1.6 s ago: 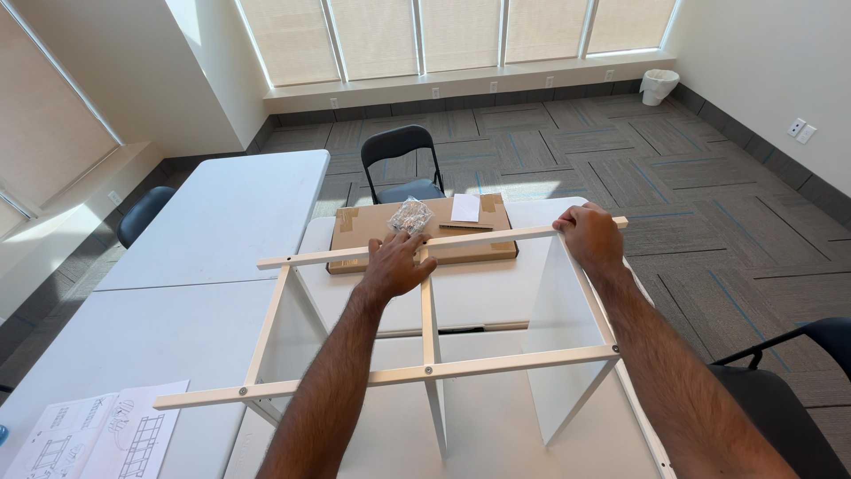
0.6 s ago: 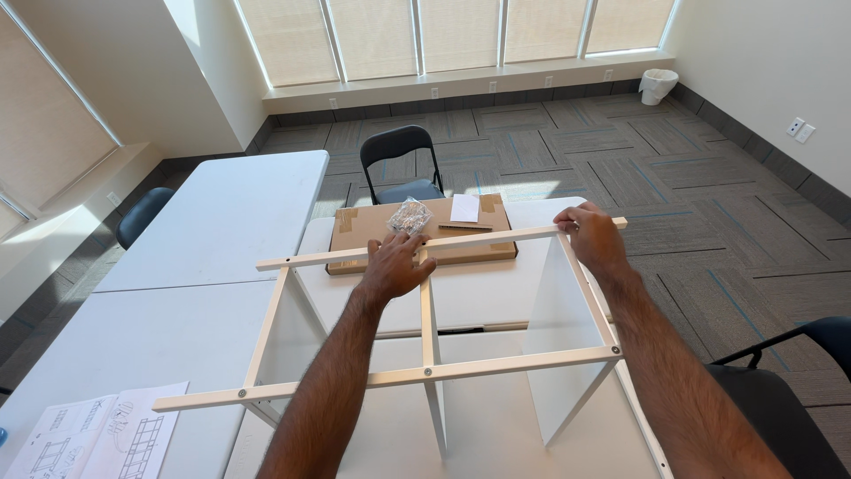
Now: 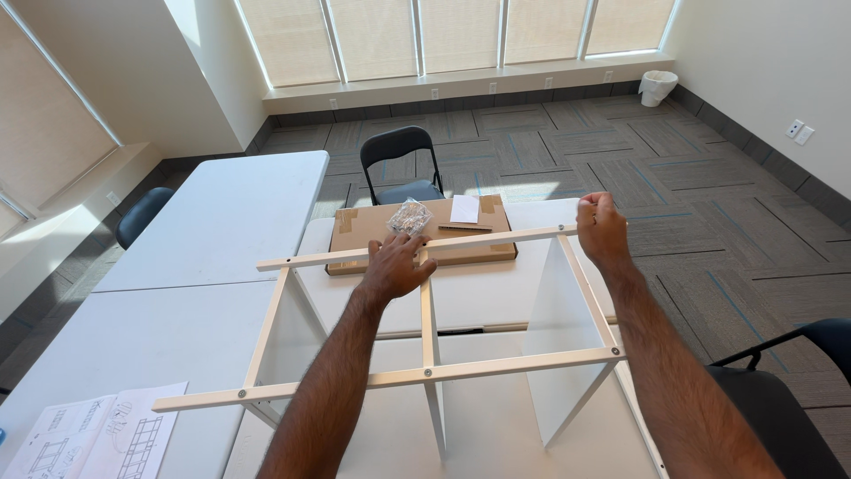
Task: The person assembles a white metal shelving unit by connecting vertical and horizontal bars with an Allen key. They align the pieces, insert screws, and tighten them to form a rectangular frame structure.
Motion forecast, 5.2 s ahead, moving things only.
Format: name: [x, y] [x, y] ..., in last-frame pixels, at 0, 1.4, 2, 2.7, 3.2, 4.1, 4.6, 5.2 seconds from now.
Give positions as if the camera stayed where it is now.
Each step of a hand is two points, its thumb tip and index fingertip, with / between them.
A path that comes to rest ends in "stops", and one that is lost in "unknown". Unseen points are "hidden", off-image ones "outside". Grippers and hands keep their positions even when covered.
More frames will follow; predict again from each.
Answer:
left hand: [435, 257]/[430, 240] [436, 258]/[430, 241] [482, 258]/[481, 227] [585, 248]/[568, 217] [583, 243]/[567, 217] [538, 229]/[546, 223] [540, 230]/[530, 215] [538, 235]/[546, 228]
right hand: [575, 201]/[583, 204] [564, 217]/[563, 218] [558, 219]/[558, 222] [552, 223]/[556, 223] [553, 222]/[560, 223] [559, 219]/[556, 217] stops

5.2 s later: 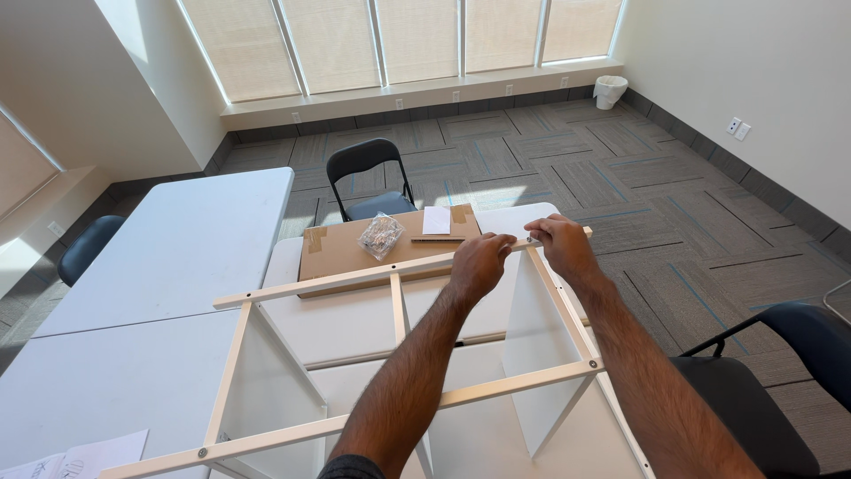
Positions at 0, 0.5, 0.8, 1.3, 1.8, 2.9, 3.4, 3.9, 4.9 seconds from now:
small metal Allen key: [523, 241] [525, 242] [527, 243] [530, 244] [519, 237] [520, 232] [521, 237] [528, 246] [517, 219]
left hand: [508, 247]/[514, 240] [517, 257]/[517, 235] [543, 260]/[521, 238] [540, 254]/[526, 252] [510, 235]/[512, 238] [505, 234]/[511, 226] [514, 240]/[512, 241] [536, 259]/[523, 248] [503, 254]/[493, 238]
right hand: [530, 231]/[527, 231] [530, 234]/[528, 229] [527, 236]/[525, 232] [522, 230]/[527, 235] [526, 226]/[527, 233] [547, 228]/[531, 223] [530, 234]/[531, 227] [529, 238]/[526, 239] [528, 229]/[523, 223]

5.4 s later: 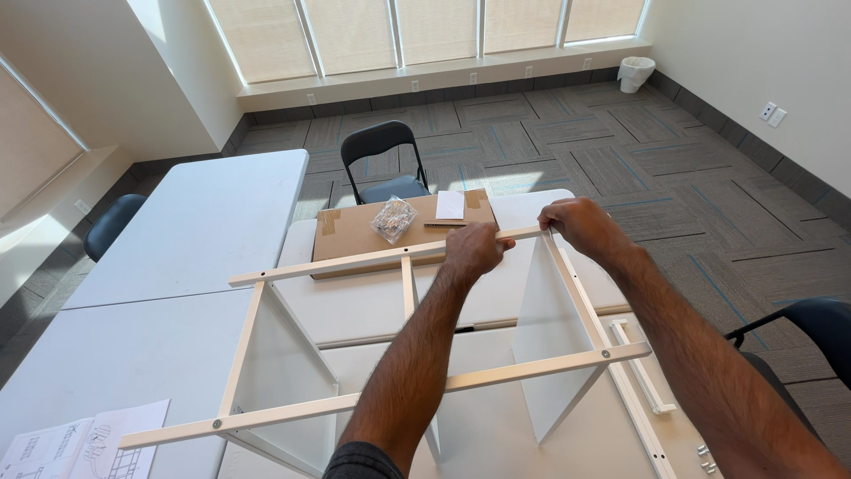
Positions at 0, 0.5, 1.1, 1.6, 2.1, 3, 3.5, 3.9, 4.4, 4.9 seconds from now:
small metal Allen key: [542, 199] [553, 193] [563, 209] [555, 226] [545, 216] [563, 208] [571, 204] hidden hidden hidden
right hand: [551, 223]/[543, 228] [560, 206]/[549, 209] [546, 214]/[558, 217] [558, 202]/[565, 170] [550, 209]/[548, 208] [553, 200]/[550, 200] [561, 205]/[563, 203] [567, 208]/[550, 207] [542, 220]/[551, 225] [540, 220]/[552, 226]

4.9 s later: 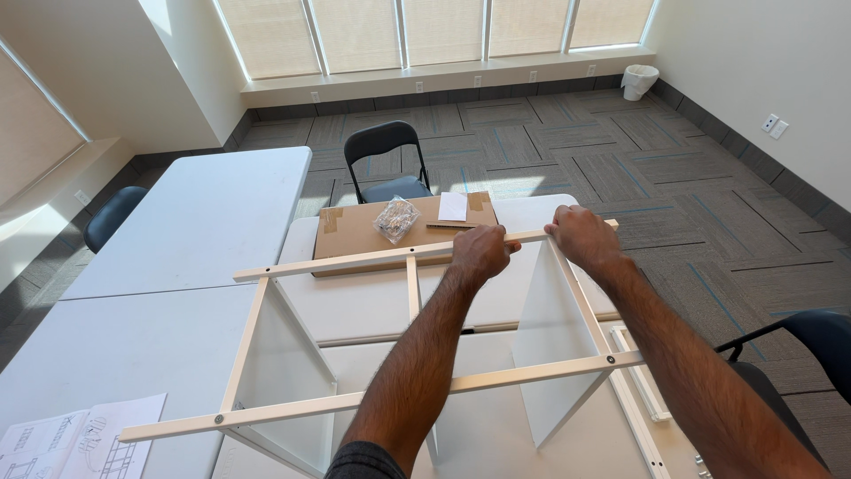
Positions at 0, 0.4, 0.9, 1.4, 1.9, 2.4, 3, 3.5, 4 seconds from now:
small metal Allen key: hidden hidden hidden hidden hidden hidden hidden [554, 220] [617, 213]
left hand: [515, 245]/[501, 244] [514, 246]/[501, 244] [513, 245]/[501, 243] [515, 246]/[502, 243] [513, 246]/[501, 243] [513, 246]/[502, 243] [512, 246]/[502, 242] [515, 245]/[502, 242] [511, 226]/[503, 222]
right hand: [546, 225]/[559, 231] [545, 229]/[555, 226] [551, 227]/[554, 227] [549, 228]/[554, 230] [554, 227]/[556, 229] [549, 228]/[555, 232] [549, 229]/[555, 231] [560, 214]/[564, 220] [618, 215]/[621, 214]

